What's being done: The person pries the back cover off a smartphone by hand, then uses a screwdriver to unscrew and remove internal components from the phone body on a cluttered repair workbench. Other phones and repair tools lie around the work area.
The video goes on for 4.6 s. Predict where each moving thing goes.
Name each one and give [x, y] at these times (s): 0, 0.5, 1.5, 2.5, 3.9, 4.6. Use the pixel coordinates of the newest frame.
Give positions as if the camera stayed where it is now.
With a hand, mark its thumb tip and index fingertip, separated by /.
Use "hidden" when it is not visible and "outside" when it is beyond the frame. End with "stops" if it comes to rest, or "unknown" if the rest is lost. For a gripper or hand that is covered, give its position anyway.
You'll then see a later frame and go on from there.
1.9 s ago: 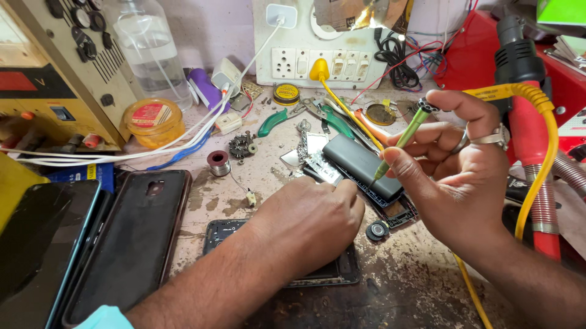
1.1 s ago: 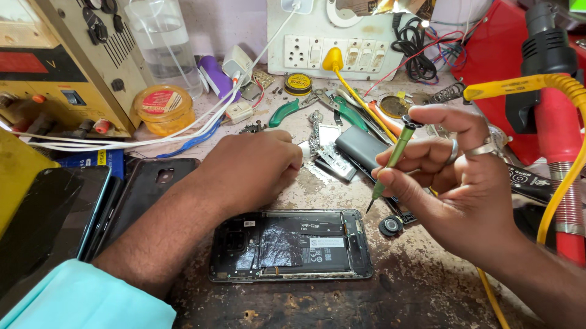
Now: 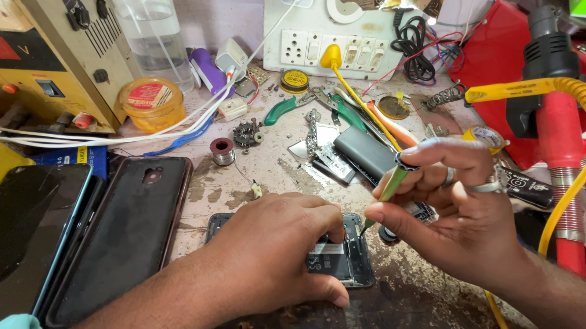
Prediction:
green precision screwdriver: [388, 192] [387, 193] [384, 197] [381, 194] [390, 207] [396, 217]
left hand: [340, 306]/[331, 242] [339, 306]/[332, 241] [346, 298]/[337, 236] [353, 260]/[351, 235] [343, 233]/[350, 228] [334, 310]/[334, 239]
right hand: [381, 216]/[415, 158] [388, 212]/[416, 157] [387, 220]/[414, 163] [388, 222]/[411, 162] [393, 233]/[415, 170] [382, 251]/[426, 188]

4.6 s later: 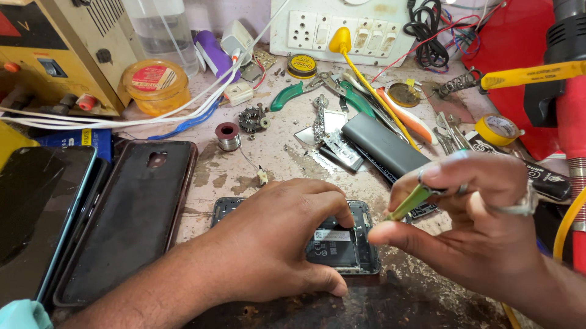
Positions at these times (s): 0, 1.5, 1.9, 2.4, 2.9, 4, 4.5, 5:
green precision screwdriver: [407, 205] [384, 195] [393, 198] [388, 216] [393, 226] [396, 226] [332, 305] [288, 297]
left hand: [341, 297]/[341, 226] [335, 289]/[336, 222] [334, 288]/[337, 222] [330, 289]/[334, 222] [331, 288]/[336, 221] [347, 289]/[355, 260] [341, 277]/[349, 251] [333, 268]/[350, 250]
right hand: [390, 239]/[440, 174] [384, 222]/[415, 155] [392, 213]/[420, 151] [394, 241]/[424, 177] [380, 259]/[429, 190] [391, 264]/[426, 204] [365, 290]/[360, 252] [372, 315]/[336, 286]

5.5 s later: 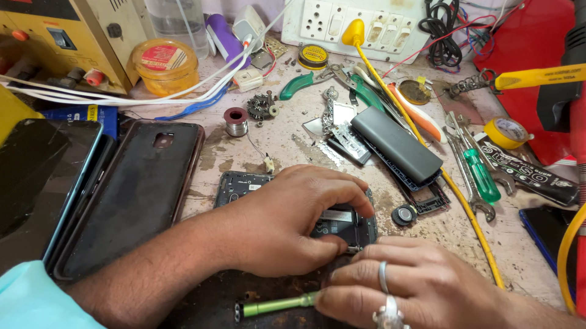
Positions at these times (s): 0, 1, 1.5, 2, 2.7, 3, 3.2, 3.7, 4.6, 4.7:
green precision screwdriver: [291, 302] [396, 209] [403, 215] [429, 161] [413, 157] [420, 152] [428, 145] [431, 143] [420, 152] [414, 161]
left hand: [334, 248]/[358, 216] [338, 265]/[355, 239] [351, 256]/[359, 242] [346, 261]/[355, 241] [315, 153]/[308, 149] [328, 161]/[333, 160] [358, 192]/[361, 191] [377, 211]/[369, 214] [341, 182]/[346, 169] [321, 151]/[311, 145]
right hand: [353, 319]/[330, 297] [389, 248]/[420, 161] [398, 244]/[424, 175] [425, 187]/[465, 95] [404, 183]/[441, 101] [408, 176]/[449, 96] [415, 165]/[462, 88] [417, 165]/[461, 88] [409, 173]/[447, 94] [408, 183]/[445, 101]

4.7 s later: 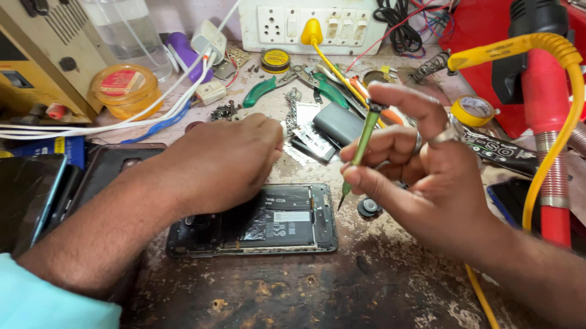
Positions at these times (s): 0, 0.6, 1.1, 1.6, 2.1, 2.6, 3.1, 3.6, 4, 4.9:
green precision screwdriver: [359, 154] [357, 155] [350, 173] [344, 178] [387, 140] [385, 139] [366, 163] [360, 169] [359, 169] [356, 177]
opened smartphone with exposed battery: [253, 220] [253, 220] [255, 219] [255, 219] [254, 220] [250, 223] [234, 225] stops
left hand: [274, 155]/[266, 149] [269, 150]/[273, 145] [302, 222]/[316, 213] [305, 229]/[314, 217] [309, 219]/[307, 221] [321, 225]/[314, 218] [304, 233]/[297, 228] [299, 225]/[300, 213] [307, 230]/[301, 221] [301, 225]/[298, 219]
right hand: [354, 176]/[377, 92] [354, 181]/[372, 100] [352, 198]/[378, 131] [351, 204]/[369, 143] [389, 143]/[430, 91] [380, 144]/[415, 94] [364, 172]/[392, 121] [361, 176]/[387, 126] [359, 181]/[385, 131] [363, 183]/[393, 132]

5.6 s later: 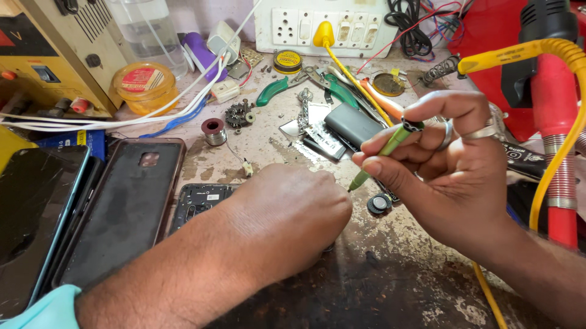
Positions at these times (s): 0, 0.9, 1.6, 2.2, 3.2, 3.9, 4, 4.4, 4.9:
green precision screwdriver: [379, 155] [373, 163] [379, 158] [362, 168] [349, 168] [356, 164] [348, 170] [346, 181] [359, 182]
opened smartphone with exposed battery: [255, 219] [251, 220] [258, 221] [275, 240] [277, 239] [276, 239] [275, 240] stops
left hand: [316, 226]/[307, 229] [281, 152]/[275, 150] [270, 268]/[277, 189] [278, 289]/[286, 206] [326, 241]/[314, 206] [336, 242]/[329, 208] [337, 244]/[330, 208] [338, 245]/[331, 212] [335, 296]/[327, 207]
right hand: [376, 164]/[413, 116] [370, 170]/[397, 126] [381, 163]/[417, 114] [369, 177]/[394, 129] [356, 183]/[370, 129] [348, 198]/[368, 129] [349, 192]/[365, 125] [340, 213]/[360, 152] [364, 199]/[394, 142]

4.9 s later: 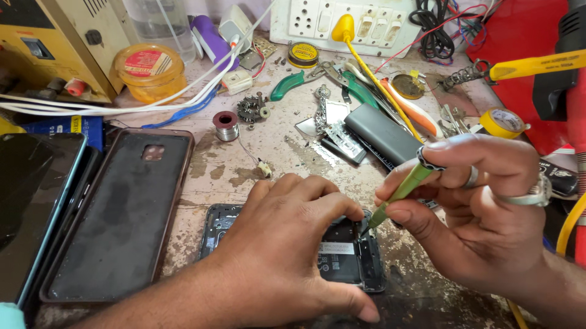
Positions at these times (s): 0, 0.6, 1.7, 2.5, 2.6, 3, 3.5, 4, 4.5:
green precision screwdriver: [399, 194] [394, 199] [394, 205] [390, 197] [382, 186] [393, 198] [391, 206] [425, 137] [407, 146]
opened smartphone with exposed battery: [291, 248] [289, 247] [290, 248] [289, 248] [289, 248] [289, 248] [290, 248] [291, 247] [278, 248]
left hand: [370, 321]/[358, 219] [358, 317]/[353, 217] [357, 316]/[355, 229] [360, 318]/[355, 234] [359, 317]/[354, 234] [363, 318]/[357, 234] [347, 256]/[357, 240] [370, 256]/[359, 237] [354, 255]/[346, 233]
right hand: [402, 213]/[448, 153] [394, 222]/[443, 157] [393, 208]/[430, 150] [388, 223]/[419, 148] [388, 227]/[418, 150] [393, 222]/[427, 152] [384, 234]/[418, 151] [423, 159]/[471, 77] [403, 171]/[439, 88]

